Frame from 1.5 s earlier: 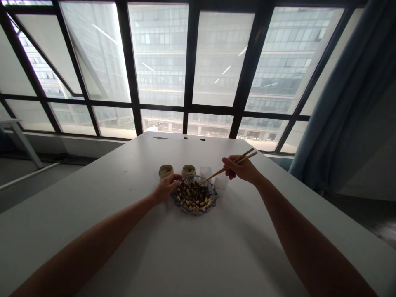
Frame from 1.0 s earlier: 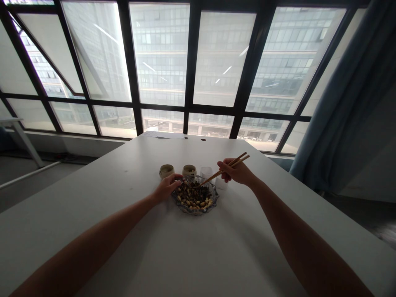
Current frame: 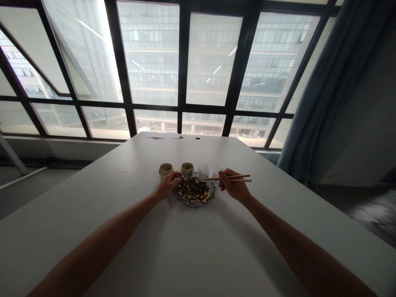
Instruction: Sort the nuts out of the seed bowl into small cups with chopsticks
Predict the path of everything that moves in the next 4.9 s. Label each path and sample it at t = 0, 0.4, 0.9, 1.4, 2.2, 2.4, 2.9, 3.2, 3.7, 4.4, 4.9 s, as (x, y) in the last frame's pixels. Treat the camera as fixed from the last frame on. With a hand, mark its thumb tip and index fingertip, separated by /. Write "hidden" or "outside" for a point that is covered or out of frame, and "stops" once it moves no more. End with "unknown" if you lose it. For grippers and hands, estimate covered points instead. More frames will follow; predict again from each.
pair of wooden chopsticks: (226, 178) (230, 183) (233, 183) (235, 178) (227, 191) (224, 197) (220, 197) (222, 191) (226, 188) (230, 182) (232, 185)
left hand: (180, 179)/(182, 175) (179, 185)/(178, 178) (180, 186)/(179, 180) (180, 186)/(180, 180) (179, 189)/(181, 185) (181, 190)/(183, 189) (185, 194)/(183, 183) (185, 193)/(184, 182) unknown
right hand: (218, 172)/(222, 182) (229, 175)/(226, 183) (232, 174)/(231, 181) (239, 171)/(234, 176) (223, 184)/(221, 192) (218, 191)/(218, 201) (214, 193)/(214, 202) (220, 185)/(217, 193) (224, 182)/(221, 189) (227, 178)/(224, 182) (231, 177)/(225, 185)

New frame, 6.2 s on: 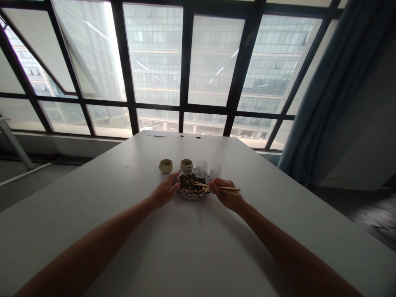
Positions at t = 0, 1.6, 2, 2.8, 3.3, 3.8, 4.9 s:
pair of wooden chopsticks: (216, 186) (228, 178) (220, 190) (217, 163) (217, 156) (203, 167) (215, 166)
right hand: (210, 183)/(213, 192) (226, 171)/(222, 179) (210, 186)/(214, 192) (216, 155)/(213, 163) (216, 148)/(213, 157) (195, 164)/(198, 172) (205, 154)/(213, 167)

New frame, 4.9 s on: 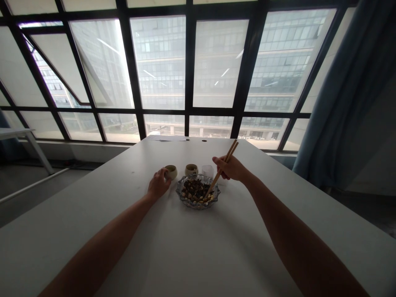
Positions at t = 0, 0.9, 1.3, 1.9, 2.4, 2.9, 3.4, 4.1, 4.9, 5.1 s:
pair of wooden chopsticks: (221, 171) (214, 176) (216, 168) (213, 172) (215, 172) (220, 162) (222, 161) (218, 166) (220, 167) (218, 169)
small brown nut: hidden hidden hidden hidden hidden (190, 174) (192, 169) (194, 162) hidden hidden
right hand: (209, 159)/(219, 173) (201, 169)/(212, 180) (204, 162)/(212, 174) (199, 174)/(208, 180) (204, 166)/(211, 175) (216, 151)/(216, 163) (220, 147)/(220, 160) (213, 158)/(212, 166) (208, 163)/(214, 172) (207, 166)/(213, 174)

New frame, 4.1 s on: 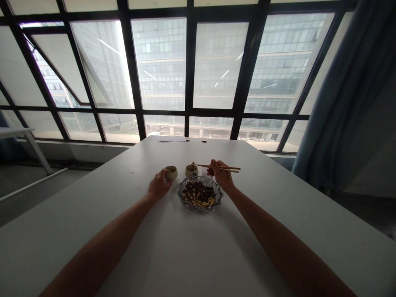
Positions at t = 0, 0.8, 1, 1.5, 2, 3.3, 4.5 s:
pair of wooden chopsticks: (217, 167) (219, 168) (218, 171) (218, 171) (219, 167) (234, 160) (235, 162)
right hand: (213, 160)/(211, 167) (208, 164)/(214, 174) (207, 168)/(213, 176) (206, 170)/(213, 178) (209, 163)/(215, 174) (234, 149)/(234, 158) (230, 153)/(229, 162)

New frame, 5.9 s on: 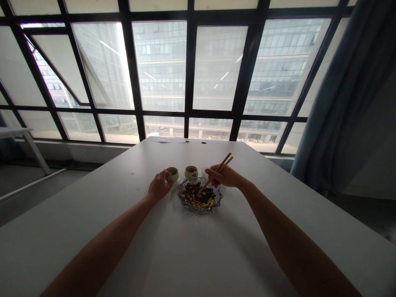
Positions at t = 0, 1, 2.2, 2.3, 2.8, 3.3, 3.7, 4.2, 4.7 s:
pair of wooden chopsticks: (216, 173) (223, 167) (228, 162) (230, 162) (231, 161) (235, 161) (231, 163) (220, 170) (219, 175)
small dark nut piece: hidden hidden (199, 172) (200, 171) (201, 169) (209, 169) hidden hidden hidden
right hand: (204, 172)/(211, 181) (215, 159)/(217, 171) (226, 150)/(227, 161) (227, 151)/(228, 160) (229, 152)/(229, 160) (228, 152)/(229, 163) (224, 154)/(225, 164) (212, 162)/(215, 173) (210, 165)/(215, 178)

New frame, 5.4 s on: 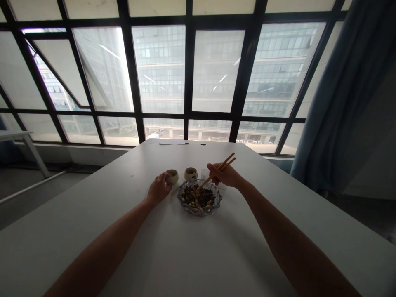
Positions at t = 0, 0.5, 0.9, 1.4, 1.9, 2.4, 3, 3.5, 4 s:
pair of wooden chopsticks: (217, 172) (212, 175) (214, 173) (216, 170) (230, 164) (224, 166) (243, 158) (249, 158) (248, 159)
small dark nut piece: hidden hidden hidden hidden (200, 172) (194, 176) (215, 169) (228, 171) (226, 172)
left hand: (170, 184)/(169, 177) (170, 184)/(169, 177) (170, 184)/(169, 177) (170, 184)/(169, 177) (170, 184)/(169, 178) (170, 186)/(170, 183) (170, 184)/(168, 180) (170, 183)/(167, 177) (182, 174)/(180, 170)
right hand: (207, 165)/(211, 178) (199, 177)/(208, 183) (203, 168)/(207, 179) (207, 164)/(210, 175) (228, 152)/(226, 164) (221, 154)/(220, 166) (234, 148)/(235, 161) (239, 150)/(242, 162) (239, 151)/(241, 162)

